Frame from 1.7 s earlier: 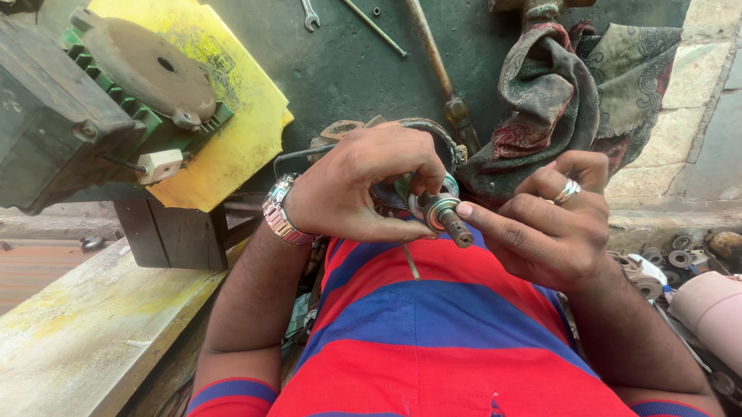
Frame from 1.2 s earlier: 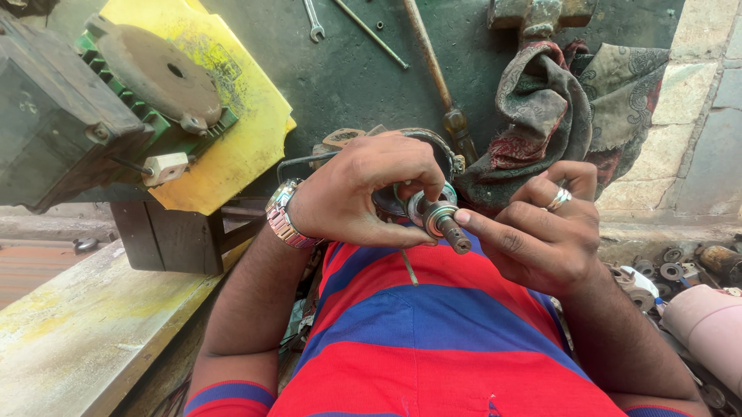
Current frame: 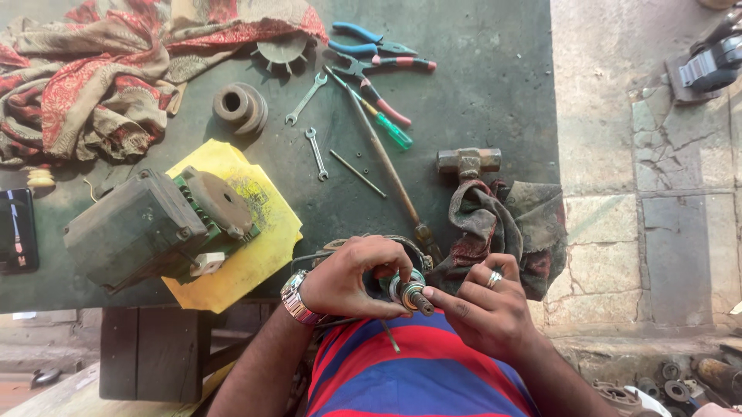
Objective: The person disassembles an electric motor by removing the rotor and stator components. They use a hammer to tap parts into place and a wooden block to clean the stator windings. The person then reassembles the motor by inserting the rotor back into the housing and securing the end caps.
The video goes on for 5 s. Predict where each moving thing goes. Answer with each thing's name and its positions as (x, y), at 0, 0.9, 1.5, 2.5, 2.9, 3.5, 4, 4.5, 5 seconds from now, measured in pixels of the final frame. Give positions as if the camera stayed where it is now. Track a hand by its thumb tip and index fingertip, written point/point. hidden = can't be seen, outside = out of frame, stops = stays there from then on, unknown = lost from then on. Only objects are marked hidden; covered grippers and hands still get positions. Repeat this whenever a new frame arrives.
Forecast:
left hand: (405, 314)/(404, 280) (405, 304)/(402, 274) (409, 304)/(394, 268) (410, 308)/(404, 277) (407, 312)/(407, 278) (399, 300)/(410, 271) (394, 283)/(398, 266) (395, 275)/(397, 264) (399, 273)/(399, 262)
right hand: (443, 301)/(424, 288) (442, 298)/(428, 284) (436, 294)/(425, 278) (435, 292)/(445, 276) (435, 296)/(448, 283) (427, 304)/(443, 295) (406, 311)/(434, 303) (398, 306)/(430, 299) (399, 308)/(433, 298)

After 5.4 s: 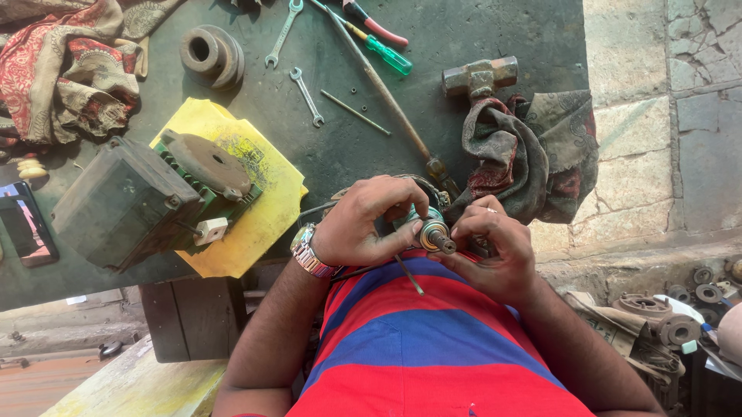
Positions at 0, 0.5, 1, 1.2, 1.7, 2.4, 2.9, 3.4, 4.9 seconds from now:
pump housing with green rotor and shaft: (414, 212) (412, 214) (412, 217) (412, 221) (399, 249) (356, 255) (365, 271) (365, 266) (438, 277)
left hand: (421, 229)/(419, 215) (422, 236)/(422, 216) (422, 239)/(425, 220) (417, 222)/(419, 203) (357, 236)/(340, 221) (283, 258)/(299, 236) (362, 292)/(371, 288) (364, 284)/(365, 287) (419, 284)/(401, 234)
right hand: (432, 260)/(458, 237) (452, 250)/(468, 229) (461, 241)/(449, 217) (484, 254)/(480, 223) (516, 259)/(480, 215) (404, 272)/(397, 228) (422, 289)/(457, 247) (463, 299)/(480, 283) (497, 302)/(507, 272)

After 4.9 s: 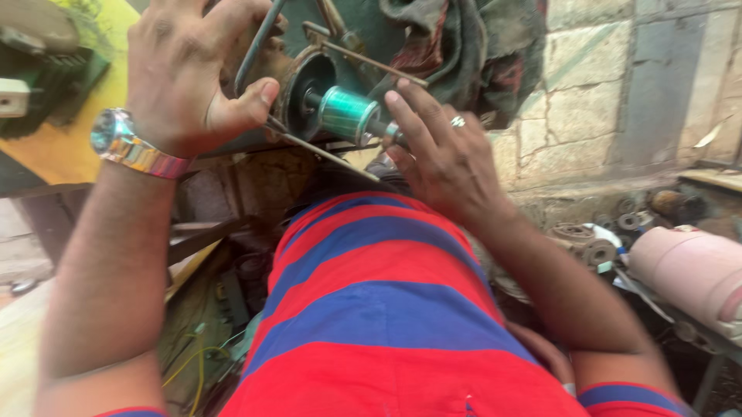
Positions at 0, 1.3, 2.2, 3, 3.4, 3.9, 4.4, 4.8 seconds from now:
pump housing with green rotor and shaft: (308, 98) (291, 100) (290, 85) (294, 83) (291, 86) (289, 84) (300, 90) (303, 96)
left hand: (276, 93)/(257, 28) (268, 120)/(245, 42) (266, 106)/(229, 32) (270, 110)/(232, 41) (274, 117)/(227, 50) (274, 120)/(227, 42) (283, 132)/(230, 50) (288, 127)/(241, 49)
right hand: (388, 151)/(397, 102) (343, 153)/(342, 94) (323, 132)/(355, 89) (322, 113)/(346, 113) (341, 140)/(344, 76) (340, 140)/(340, 73) (339, 120)/(355, 82) (345, 117)/(370, 105)

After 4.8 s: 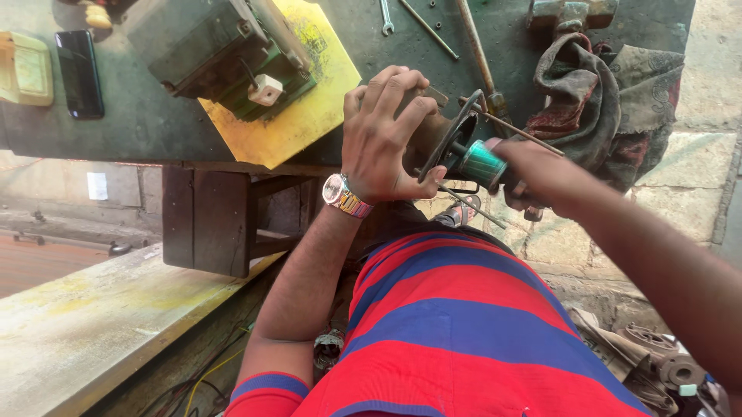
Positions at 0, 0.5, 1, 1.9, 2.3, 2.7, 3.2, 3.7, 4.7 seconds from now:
right hand: (477, 169)/(493, 162) (467, 182)/(492, 146) (458, 185)/(489, 137) (479, 175)/(501, 144) (469, 177)/(483, 163) (469, 195)/(489, 143) (471, 194)/(494, 139) (472, 192)/(488, 144) (482, 174)/(503, 136)

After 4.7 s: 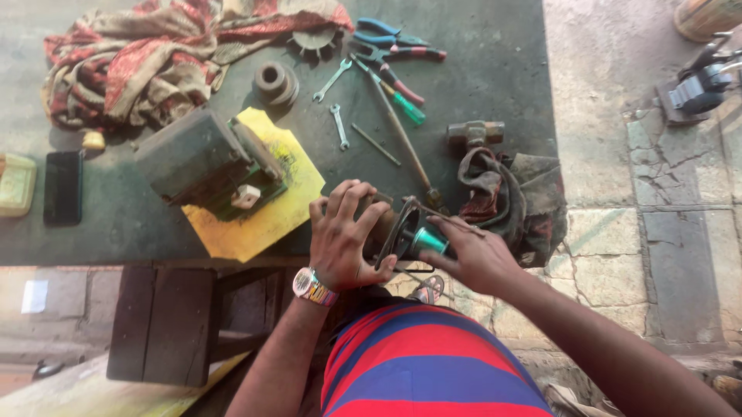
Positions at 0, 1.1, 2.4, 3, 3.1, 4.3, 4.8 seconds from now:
pump housing with green rotor and shaft: (402, 229) (409, 230) (415, 235) (411, 234) (411, 233) (383, 207) (407, 187)
left hand: (397, 260)/(383, 209) (403, 258)/(387, 209) (415, 259)/(380, 195) (413, 253)/(380, 197) (411, 253)/(378, 194) (370, 149)/(375, 139) (385, 125)/(388, 127)
right hand: (426, 259)/(438, 227) (431, 253)/(449, 220) (438, 270)/(448, 223) (433, 270)/(443, 226) (431, 259)/(444, 235) (410, 261)/(410, 231) (431, 192)/(430, 198)

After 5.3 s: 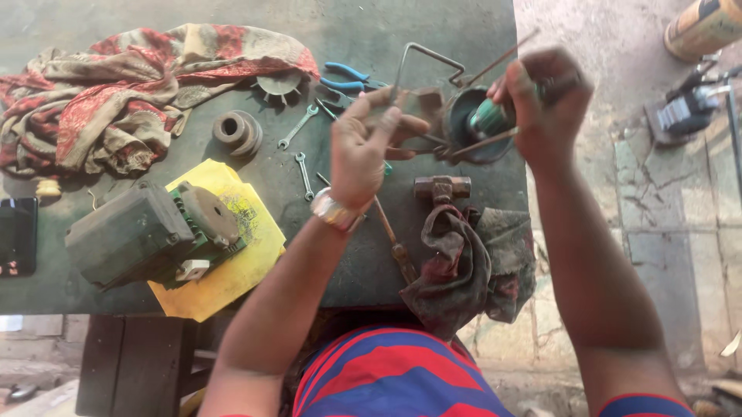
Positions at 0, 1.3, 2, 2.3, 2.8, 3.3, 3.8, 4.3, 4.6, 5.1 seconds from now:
pump housing with green rotor and shaft: (470, 119) (415, 111) stops
dark grey and red rag: (473, 266) (474, 265) (464, 233) (454, 244) (456, 235) stops
small sledgehammer with metal handle: (442, 191) (442, 191) (442, 191) (442, 191) (422, 202) (351, 231) (152, 317) (126, 304) (132, 288) (140, 292)
grey-green motor stator housing: (153, 235) (153, 235) (153, 235) (153, 235) (136, 219) (152, 225) (143, 225) (125, 219) (133, 217) (140, 213)
left hand: (390, 113)/(397, 96) (228, 288)/(207, 269) (123, 304)/(91, 283) (45, 277)/outside (153, 233)/(99, 174) (158, 277)/(146, 259) (106, 256)/(125, 229) (89, 258)/(104, 196) (105, 250)/(114, 195) (116, 241)/(123, 197)
right hand: (511, 68)/(511, 75) (499, 272)/(491, 253) (453, 253)/(471, 231) (469, 255)/(485, 253) (424, 227)/(440, 225) (361, 269)/(375, 268) (207, 354)/(221, 323) (185, 336)/(203, 302) (183, 323)/(198, 288) (191, 329)/(205, 288)

